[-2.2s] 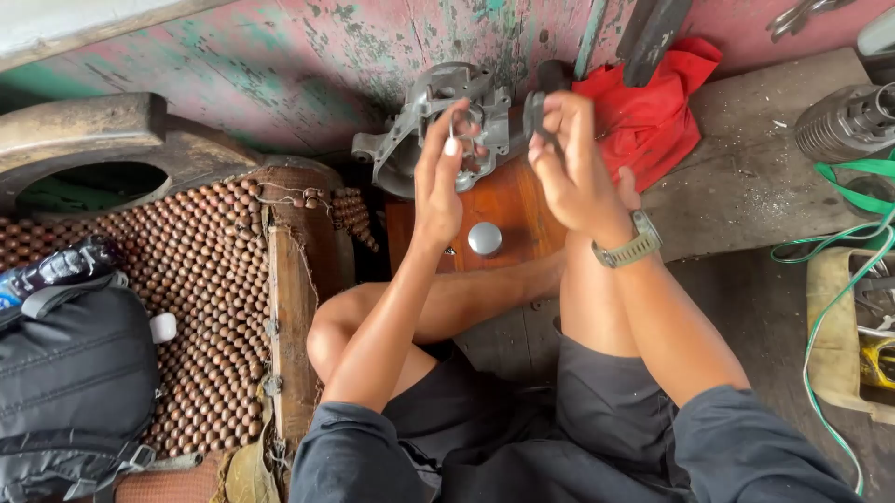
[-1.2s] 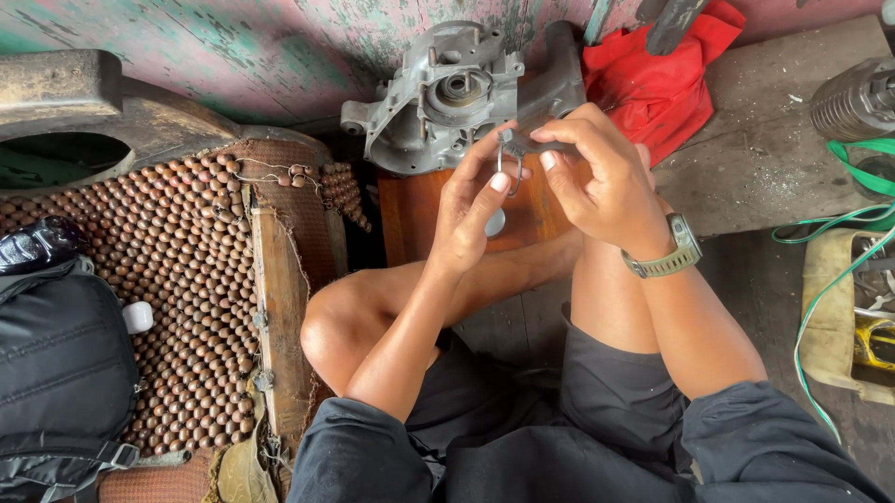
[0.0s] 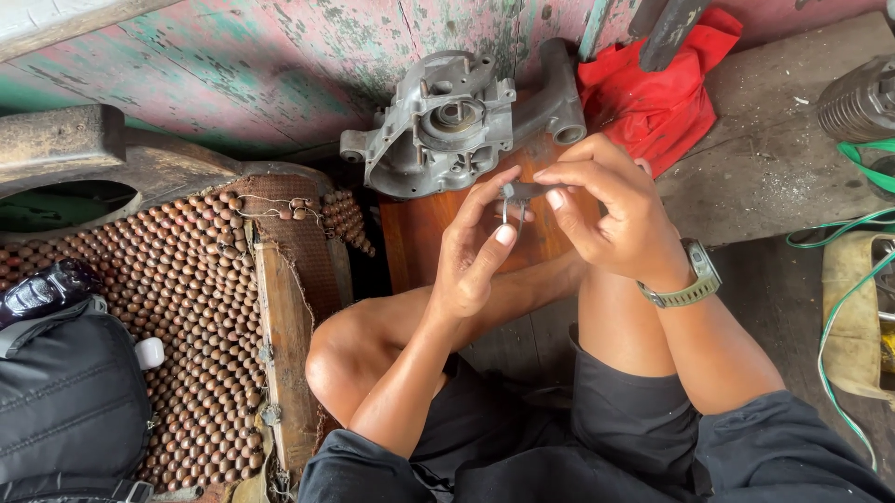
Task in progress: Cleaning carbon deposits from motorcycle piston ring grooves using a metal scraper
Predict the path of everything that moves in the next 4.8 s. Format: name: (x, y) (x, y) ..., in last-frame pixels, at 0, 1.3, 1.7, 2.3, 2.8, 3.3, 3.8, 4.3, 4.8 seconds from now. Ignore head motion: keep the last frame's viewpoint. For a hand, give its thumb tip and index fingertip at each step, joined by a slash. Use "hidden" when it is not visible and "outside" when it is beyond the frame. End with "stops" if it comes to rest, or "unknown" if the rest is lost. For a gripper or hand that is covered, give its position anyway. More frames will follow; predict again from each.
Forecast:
dark gray flat scraper: (529, 190) (539, 203) (537, 206) (534, 217) (535, 205) (530, 218) (536, 205) (535, 212) (537, 201)
left hand: (508, 232)/(513, 171) (502, 237)/(523, 187) (507, 239)/(528, 192) stops
right hand: (553, 187)/(537, 180) (545, 213)/(537, 183) (544, 208)/(533, 190) (548, 218)/(537, 201) (549, 206)/(542, 191) (550, 217)/(537, 205) (556, 202)/(543, 193) (553, 202)/(541, 195) (553, 196)/(543, 186)

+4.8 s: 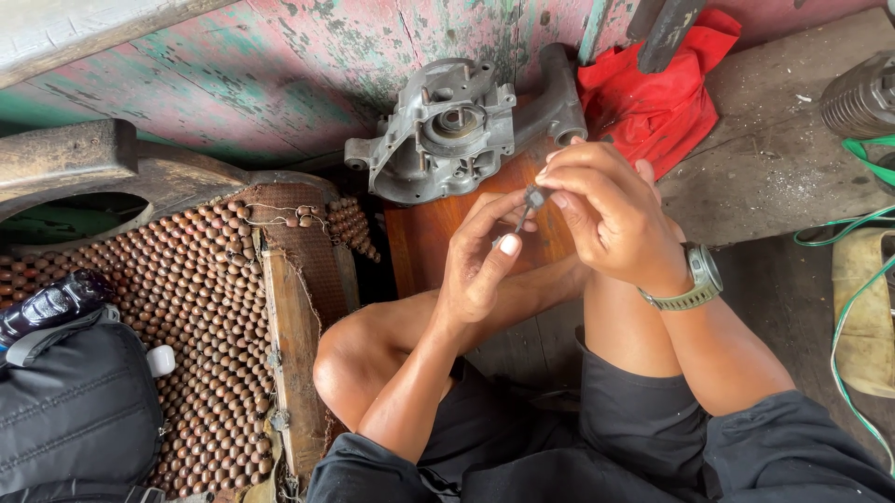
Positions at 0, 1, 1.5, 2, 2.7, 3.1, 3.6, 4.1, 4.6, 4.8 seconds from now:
dark gray flat scraper: (538, 196) (540, 202) (540, 210) (541, 206) (536, 216) (536, 205) (534, 209) (532, 206) (534, 204) (532, 212)
right hand: (554, 190)/(545, 181) (557, 194)/(544, 185) (557, 202)/(545, 192) (555, 196)/(544, 189) (550, 206)/(536, 196) (554, 200)/(541, 187) (553, 209)/(540, 193) (553, 208)/(535, 191) (549, 209)/(542, 184) (549, 215)/(536, 194)

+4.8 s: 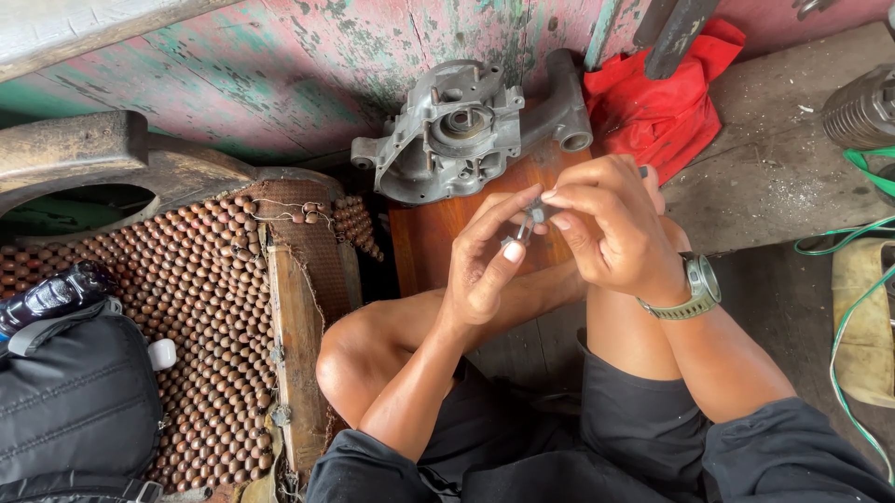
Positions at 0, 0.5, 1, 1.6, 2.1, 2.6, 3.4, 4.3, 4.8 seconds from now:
right hand: (559, 214)/(547, 193) (562, 201)/(549, 187) (561, 198)/(548, 187) (561, 199)/(548, 188) (558, 210)/(545, 200) (562, 193)/(549, 185) (559, 202)/(549, 195) stops

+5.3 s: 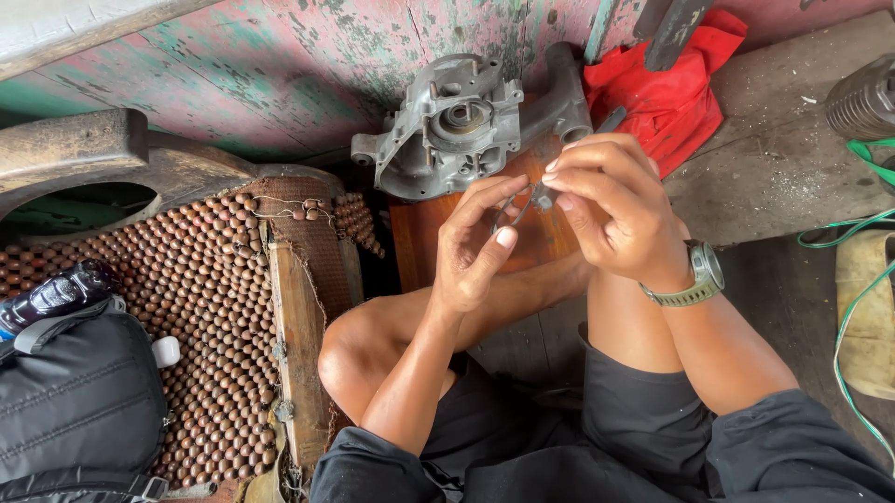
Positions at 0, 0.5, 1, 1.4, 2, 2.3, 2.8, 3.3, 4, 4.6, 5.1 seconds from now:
thin metal piston ring: (513, 210) (512, 212) (515, 214) (508, 213) (500, 208) (497, 205) (495, 204) (496, 204) (496, 207) (499, 211) (501, 213)
dark gray flat scraper: (545, 196) (544, 207) (552, 199) (546, 211) (537, 221) (534, 220) (525, 235) (526, 217) (512, 239) (507, 236) (499, 235)
left hand: (513, 232)/(523, 179) (512, 236)/(525, 184) (513, 241)/(526, 191) (514, 237)/(514, 172) (501, 230)/(493, 173) (493, 227)/(487, 165) (495, 235)/(482, 157) (497, 236)/(480, 155) (497, 243)/(488, 165) (500, 246)/(492, 169) (513, 250)/(492, 170)
right hand: (560, 190)/(547, 181) (559, 202)/(545, 190) (567, 194)/(552, 182) (560, 206)/(543, 194) (553, 210)/(537, 203) (546, 207)/(533, 201) (538, 223)/(523, 218) (541, 207)/(529, 201) (537, 223)/(518, 223) (530, 228)/(515, 227) (526, 223)/(509, 217)

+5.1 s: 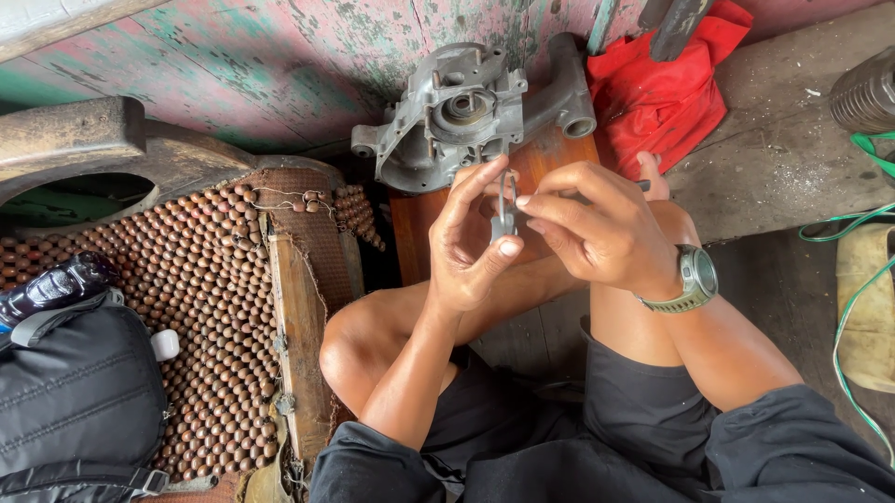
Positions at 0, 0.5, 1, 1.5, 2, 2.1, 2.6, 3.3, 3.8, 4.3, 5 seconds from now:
thin metal piston ring: (508, 203) (528, 208) (532, 210) (532, 210) (533, 212) (533, 212) (532, 212) (528, 208) (529, 206) (530, 205) (524, 201)
dark gray flat scraper: (506, 225) (525, 206) (525, 202) (525, 204) (523, 210) (524, 204) (522, 212) (521, 212) (521, 221) stops
left hand: (519, 240)/(499, 159) (553, 247)/(492, 155) (558, 249)/(492, 158) (559, 247)/(500, 161) (559, 249)/(501, 166) (559, 250)/(501, 164) (557, 248)/(499, 167) (551, 243)/(494, 164) (547, 245)/(495, 166) (546, 244)/(497, 163) (535, 238)/(491, 161)
right hand: (534, 212)/(517, 206) (540, 204)/(523, 200) (546, 197)/(536, 197) (546, 199)/(533, 200) (543, 205)/(532, 206) (546, 199)/(536, 200) (542, 209)/(535, 214) (543, 209)/(531, 210) (540, 211)/(535, 218) (542, 221)/(525, 219) (547, 218)/(530, 219)

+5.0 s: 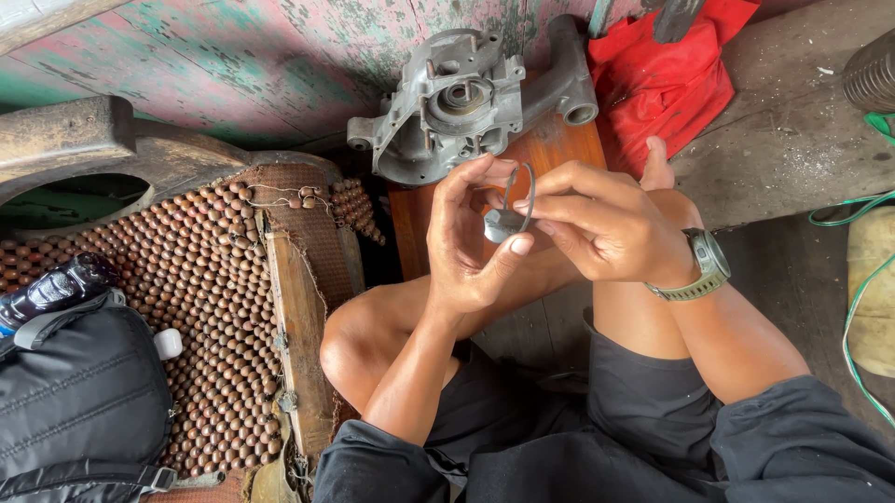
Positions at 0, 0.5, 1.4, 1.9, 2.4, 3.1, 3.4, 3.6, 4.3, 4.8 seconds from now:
left hand: (530, 235)/(484, 156) (530, 237)/(485, 155) (526, 241)/(486, 156) (527, 242)/(486, 156) (531, 246)/(490, 155) (534, 243)/(497, 156) stops

